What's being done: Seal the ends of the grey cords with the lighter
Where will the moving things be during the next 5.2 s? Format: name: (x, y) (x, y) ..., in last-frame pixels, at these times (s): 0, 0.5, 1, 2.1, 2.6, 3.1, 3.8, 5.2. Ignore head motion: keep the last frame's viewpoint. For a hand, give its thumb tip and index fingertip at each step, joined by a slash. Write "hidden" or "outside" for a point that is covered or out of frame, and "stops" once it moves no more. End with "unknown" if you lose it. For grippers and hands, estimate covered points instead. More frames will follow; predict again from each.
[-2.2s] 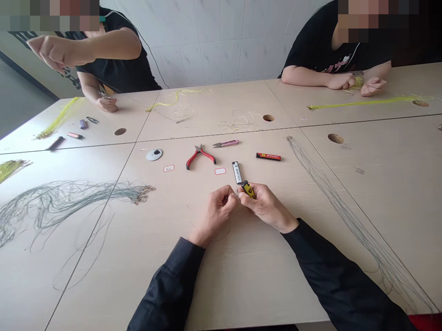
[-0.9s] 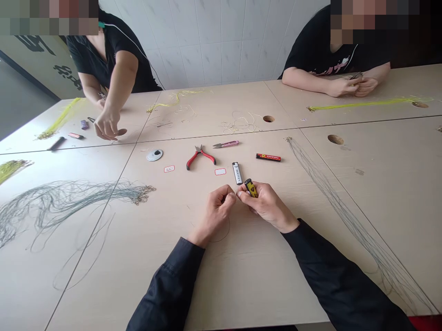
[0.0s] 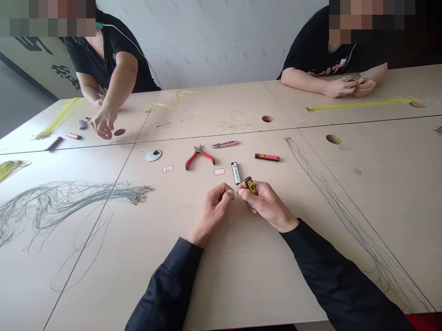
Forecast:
thin grey cord: (222, 236) (223, 225) (225, 212) (206, 185) stops
left hand: (232, 191)/(231, 202) (229, 189)/(234, 180) (220, 184)/(209, 168) (232, 193)/(232, 198) (232, 193)/(232, 199) (233, 194)/(232, 198) (233, 194)/(232, 199) (232, 190)/(234, 192)
right hand: (237, 190)/(242, 195) (240, 187)/(244, 192) (244, 185)/(246, 190) (241, 187)/(237, 185) (237, 189)/(234, 189) (238, 191)/(238, 193) (239, 193)/(237, 195) (240, 190)/(241, 194)

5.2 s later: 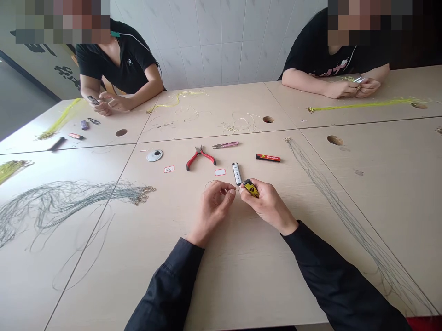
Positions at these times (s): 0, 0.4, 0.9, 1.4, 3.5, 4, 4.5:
yellow and black lighter: (251, 188) (253, 187) (252, 188) (251, 189) (352, 141) (300, 130) hidden
thin grey cord: (207, 185) (206, 185) (206, 186) (206, 186) (350, 208) (333, 201) hidden
left hand: (233, 191)/(235, 192) (233, 192)/(233, 197) (234, 192)/(233, 198) (234, 193)/(233, 198) (236, 203)/(240, 205) (236, 202)/(241, 204) (189, 212)/(195, 205)
right hand: (241, 191)/(242, 195) (241, 187)/(240, 185) (238, 189)/(236, 189) (238, 190)/(240, 197) (326, 147)/(345, 150) (290, 134)/(297, 137) unknown

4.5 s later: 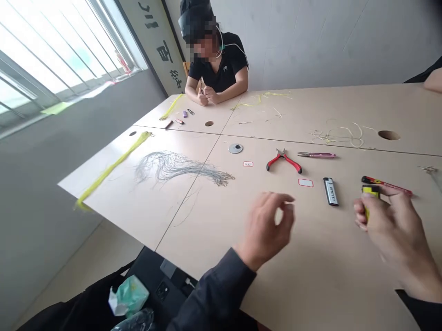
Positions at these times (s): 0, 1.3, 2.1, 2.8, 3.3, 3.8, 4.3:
yellow and black lighter: hidden (352, 215) (352, 215) (354, 216) (359, 229) (380, 223) (372, 218)
thin grey cord: (186, 213) (192, 193) (190, 204) (193, 205) (303, 205) (331, 202) (313, 205)
left hand: (286, 208)/(295, 204) (185, 201)/(186, 203) (182, 203)/(182, 208) (185, 185)/(184, 195) (305, 212)/(296, 226) (348, 207)/(345, 222) (335, 217)/(324, 228)

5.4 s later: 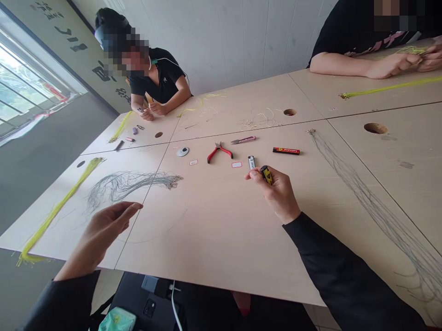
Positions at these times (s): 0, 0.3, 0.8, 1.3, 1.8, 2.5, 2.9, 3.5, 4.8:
yellow and black lighter: (267, 176) (272, 175) (265, 177) (259, 179) (262, 176) (265, 172) (260, 176) stops
thin grey cord: (181, 194) (158, 197) (170, 199) (193, 199) (195, 195) (191, 198) stops
left hand: (147, 205)/(143, 209) (111, 214)/(104, 218) (94, 216)/(89, 215) (244, 169)/(247, 176) (248, 171)/(255, 177) (239, 169)/(242, 176) (248, 176)/(248, 182) stops
right hand: (253, 172)/(249, 180) (257, 171)/(257, 179) (254, 174)/(256, 180) (249, 177)/(247, 179) (251, 175)/(253, 169) (251, 172)/(250, 171) (248, 174)/(249, 178) (247, 175)/(254, 182) (247, 176)/(251, 181)

